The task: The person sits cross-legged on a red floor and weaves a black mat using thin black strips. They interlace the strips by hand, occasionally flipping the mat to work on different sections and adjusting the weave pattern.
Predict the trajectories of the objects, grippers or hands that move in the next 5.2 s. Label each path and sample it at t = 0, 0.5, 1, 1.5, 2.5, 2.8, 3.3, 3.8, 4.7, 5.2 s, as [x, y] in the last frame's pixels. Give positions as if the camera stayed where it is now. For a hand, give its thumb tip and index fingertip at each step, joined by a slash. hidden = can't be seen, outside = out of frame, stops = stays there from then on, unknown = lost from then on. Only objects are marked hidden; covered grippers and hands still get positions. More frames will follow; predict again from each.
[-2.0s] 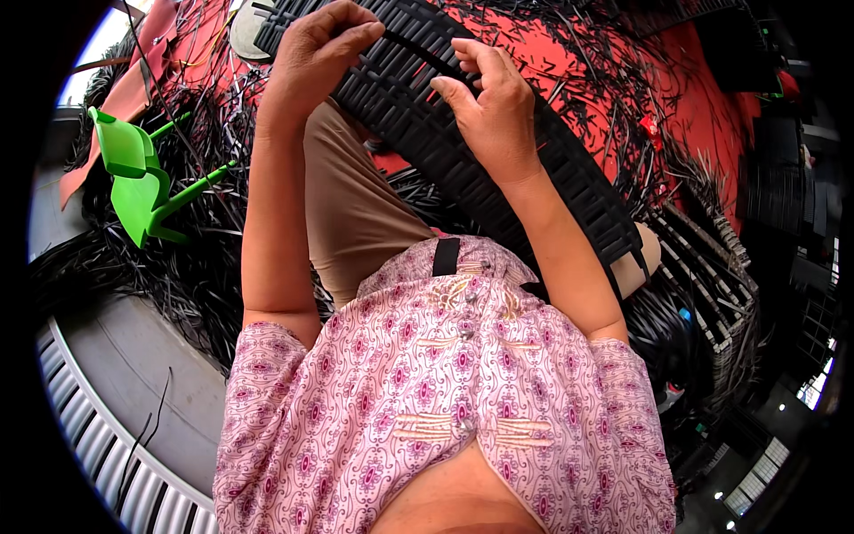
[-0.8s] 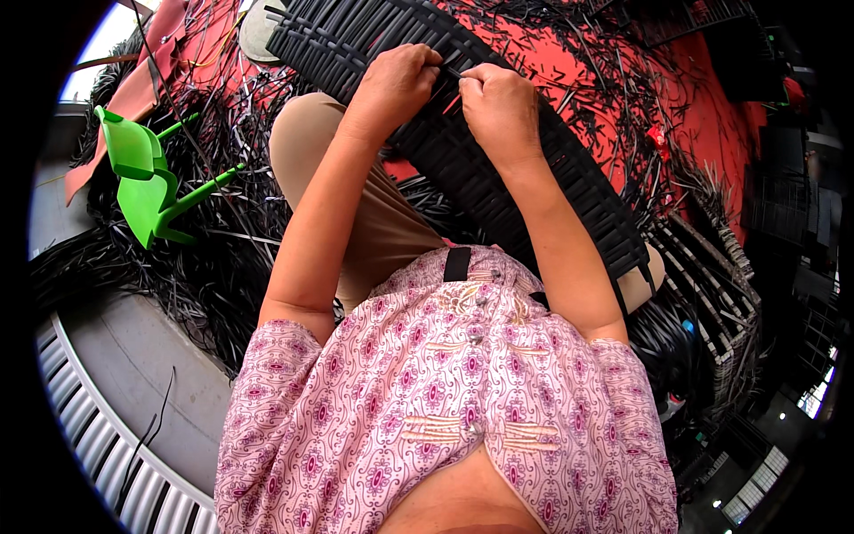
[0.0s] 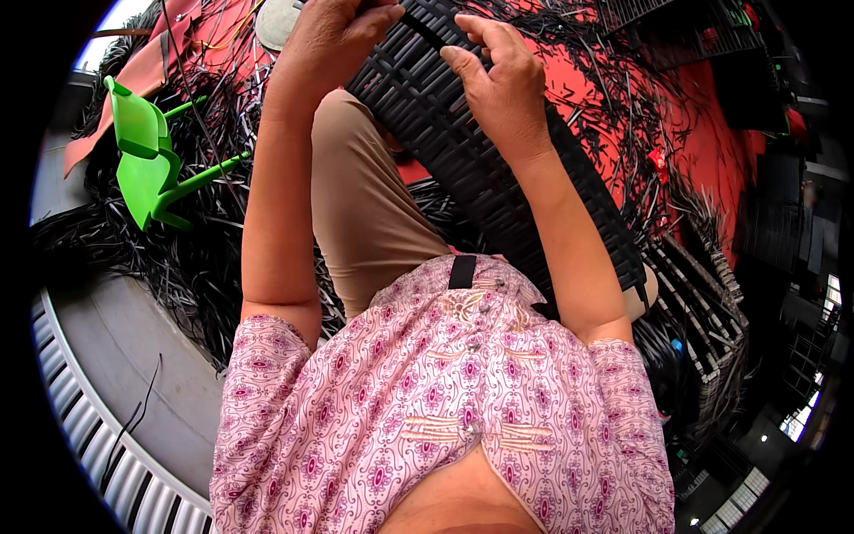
black woven panel on metal frame: [487, 154] [487, 154] [487, 154] [487, 154] [487, 154] [487, 154] [487, 154] [487, 154] [487, 154] [489, 124]
thin black weaving strip: [424, 27] [461, 47] [456, 53] [450, 56] [416, 24] outside [433, 25] [421, 27] [370, 10] [362, 3]
left hand: [389, 13]/[388, 13] [430, 55]/[428, 50] [431, 53]/[431, 46] [429, 54]/[432, 44] [376, 3]/[375, 6] outside [413, 32]/[405, 23] [404, 23]/[404, 18] outside outside
right hand: [446, 51]/[460, 24] [478, 46]/[473, 50] [477, 64]/[471, 63] [474, 68]/[468, 70] [439, 68]/[451, 41] outside [446, 27]/[448, 26] [439, 34]/[438, 32] [648, 153]/[669, 138] [645, 260]/[627, 248]

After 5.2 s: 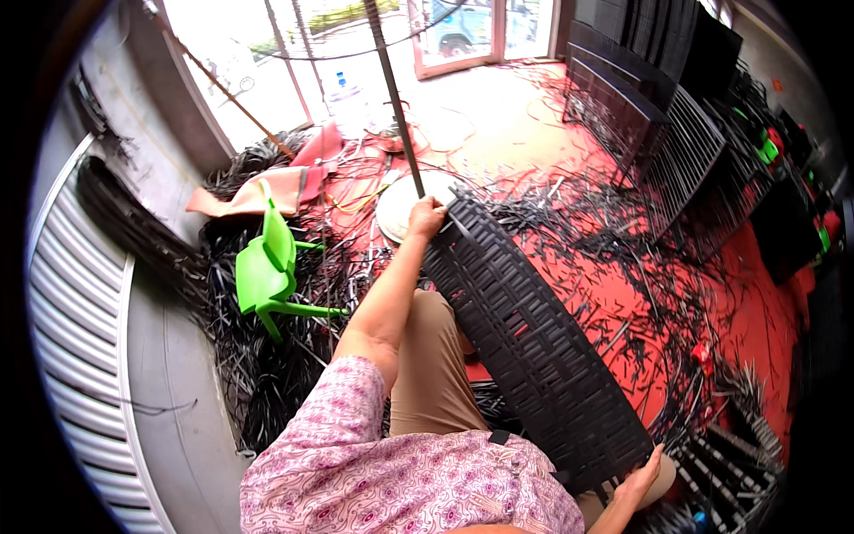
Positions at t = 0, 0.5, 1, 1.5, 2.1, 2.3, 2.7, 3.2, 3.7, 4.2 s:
black woven panel on metal frame: [531, 336] [603, 371] [595, 402] [625, 409] stops
thin black weaving strip: [460, 227] [517, 283] [523, 317] [578, 374] [652, 391] [599, 383] [589, 370] [585, 364] [578, 367] [542, 336]
left hand: [445, 209]/[439, 208] [500, 268]/[493, 273] [509, 303]/[508, 304] [541, 352]/[553, 341] [591, 424]/[624, 401] [590, 429]/[608, 420] [581, 367]/[572, 356] [573, 357]/[573, 348] [568, 358]/[563, 352] [503, 309]/[501, 312]
right hand: [664, 443]/[650, 437] [747, 419]/[742, 425] [742, 448]/[746, 463] [608, 374]/[599, 346] [654, 402]/[644, 395] [605, 375]/[599, 375] [598, 372]/[593, 372] [598, 372]/[591, 374] [586, 375]/[592, 367] [591, 379]/[597, 359]

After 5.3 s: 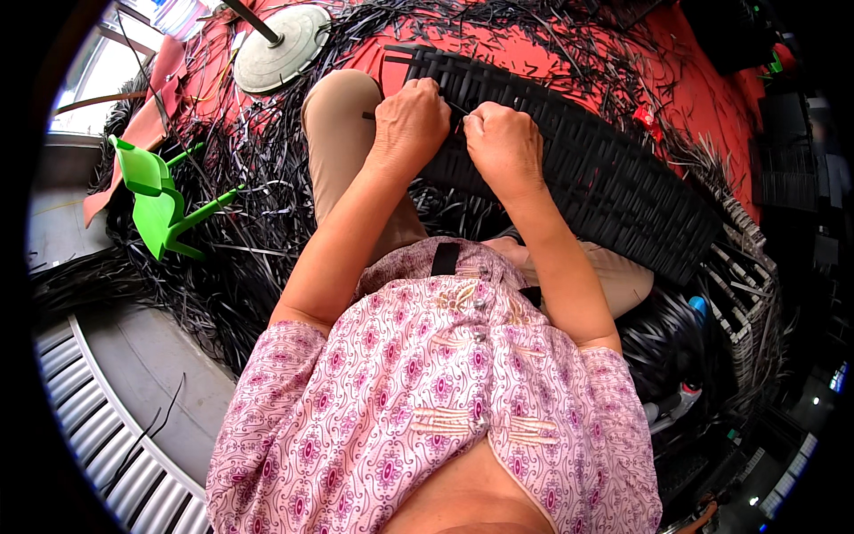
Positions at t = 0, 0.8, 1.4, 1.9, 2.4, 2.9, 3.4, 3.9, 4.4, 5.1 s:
thin black weaving strip: [456, 109] [445, 104] [391, 106] [345, 90] [473, 25] [429, 43] [375, 66] [392, 45] [433, 83] [412, 78]
left hand: [438, 100]/[431, 94] [432, 103]/[429, 95] [361, 92]/[364, 96] [275, 88]/[276, 99] outside outside [320, 42]/[322, 50] [371, 32]/[373, 38] [416, 88]/[401, 82] [406, 81]/[402, 78]
right hand: [470, 115]/[479, 128] [453, 110]/[462, 115] [438, 120]/[424, 104] [427, 112]/[436, 93] [300, 236]/[305, 252] [305, 243]/[307, 257] [506, 61]/[490, 62] [405, 58]/[394, 56] [441, 81]/[445, 86] [417, 83]/[430, 86]

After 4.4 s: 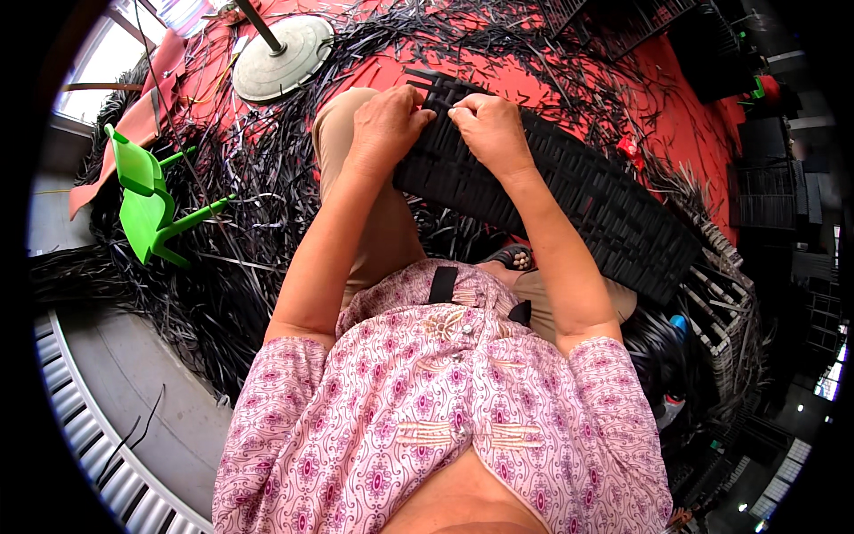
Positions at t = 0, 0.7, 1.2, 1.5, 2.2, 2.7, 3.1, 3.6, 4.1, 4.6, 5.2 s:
black woven panel on metal frame: [554, 180] [554, 180] [554, 180] [546, 182] [555, 171] [623, 129] [623, 140] [650, 158] [648, 159] [636, 131] [634, 137]
thin black weaving strip: [444, 109] [425, 103] [384, 96] [389, 90] hidden hidden hidden hidden hidden hidden hidden
left hand: [430, 113]/[414, 105] [420, 105]/[415, 102] [348, 76]/[341, 77] [354, 63]/[355, 54] [433, 86]/[435, 92] [655, 62]/[644, 66] [694, 84]/[687, 87] [501, 114]/[497, 116] [491, 113]/[487, 115] [478, 115]/[477, 119] [508, 30]/[524, 49]
right hand: [456, 109]/[457, 114] [431, 108]/[442, 113] [523, 108]/[539, 99] [500, 105]/[515, 105] [442, 186]/[435, 157] [664, 161]/[692, 137] [737, 178]/[753, 163] [763, 187]/[766, 190] [763, 188]/[765, 190] [753, 189]/[769, 177] [612, 107]/[635, 84]

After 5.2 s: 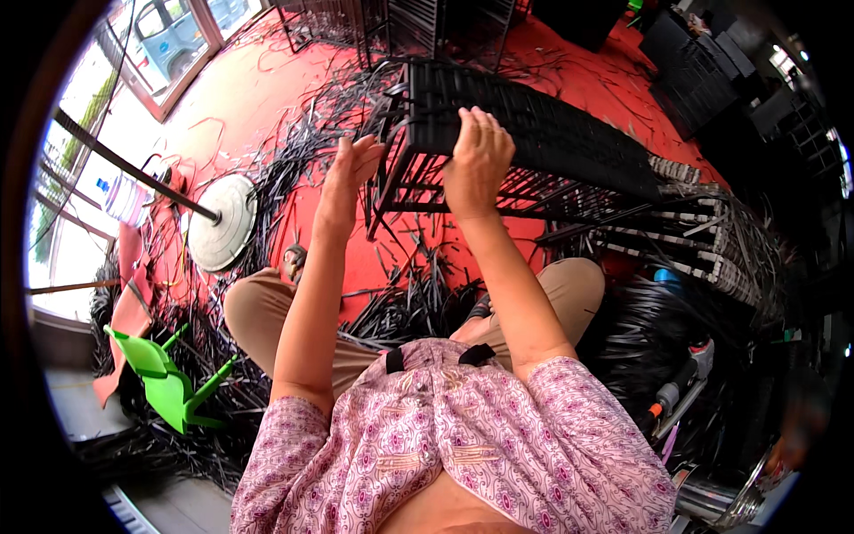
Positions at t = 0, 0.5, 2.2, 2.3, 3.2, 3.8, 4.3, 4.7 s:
black woven panel on metal frame: [527, 140] [461, 175] [465, 227] [464, 227] [472, 243] [500, 239] [504, 241] [517, 240]
left hand: [341, 141]/[372, 141] [330, 202]/[333, 198] [365, 261]/[348, 238] [365, 261]/[348, 239] [354, 258]/[333, 229] [347, 263]/[327, 235] stops
right hand: [464, 142]/[466, 109] [366, 232]/[379, 184] [372, 232]/[386, 201] [373, 234]/[386, 203] [465, 261]/[475, 237] [501, 271]/[514, 245] [548, 251]/[563, 237] [583, 237]/[597, 229]

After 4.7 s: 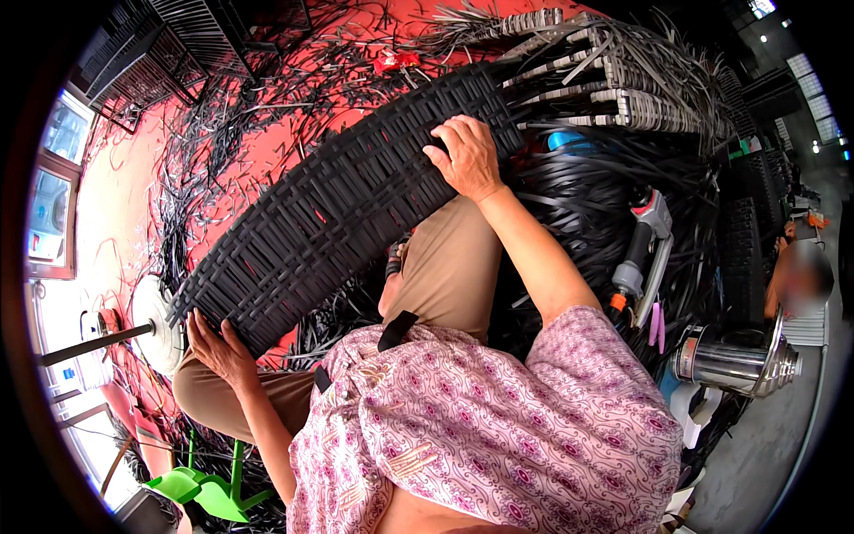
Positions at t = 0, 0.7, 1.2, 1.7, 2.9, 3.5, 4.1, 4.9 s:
black woven panel on metal frame: [347, 200] [347, 203] [346, 204] [345, 203] [314, 227] [293, 247] [296, 239] [332, 222]
right hand: [426, 149]/[436, 132] [513, 81]/[506, 77] [522, 73]/[522, 66] [505, 110]/[509, 97] [365, 194]/[366, 162] [285, 264]/[278, 224] [240, 310]/[222, 279] [445, 125]/[464, 109]

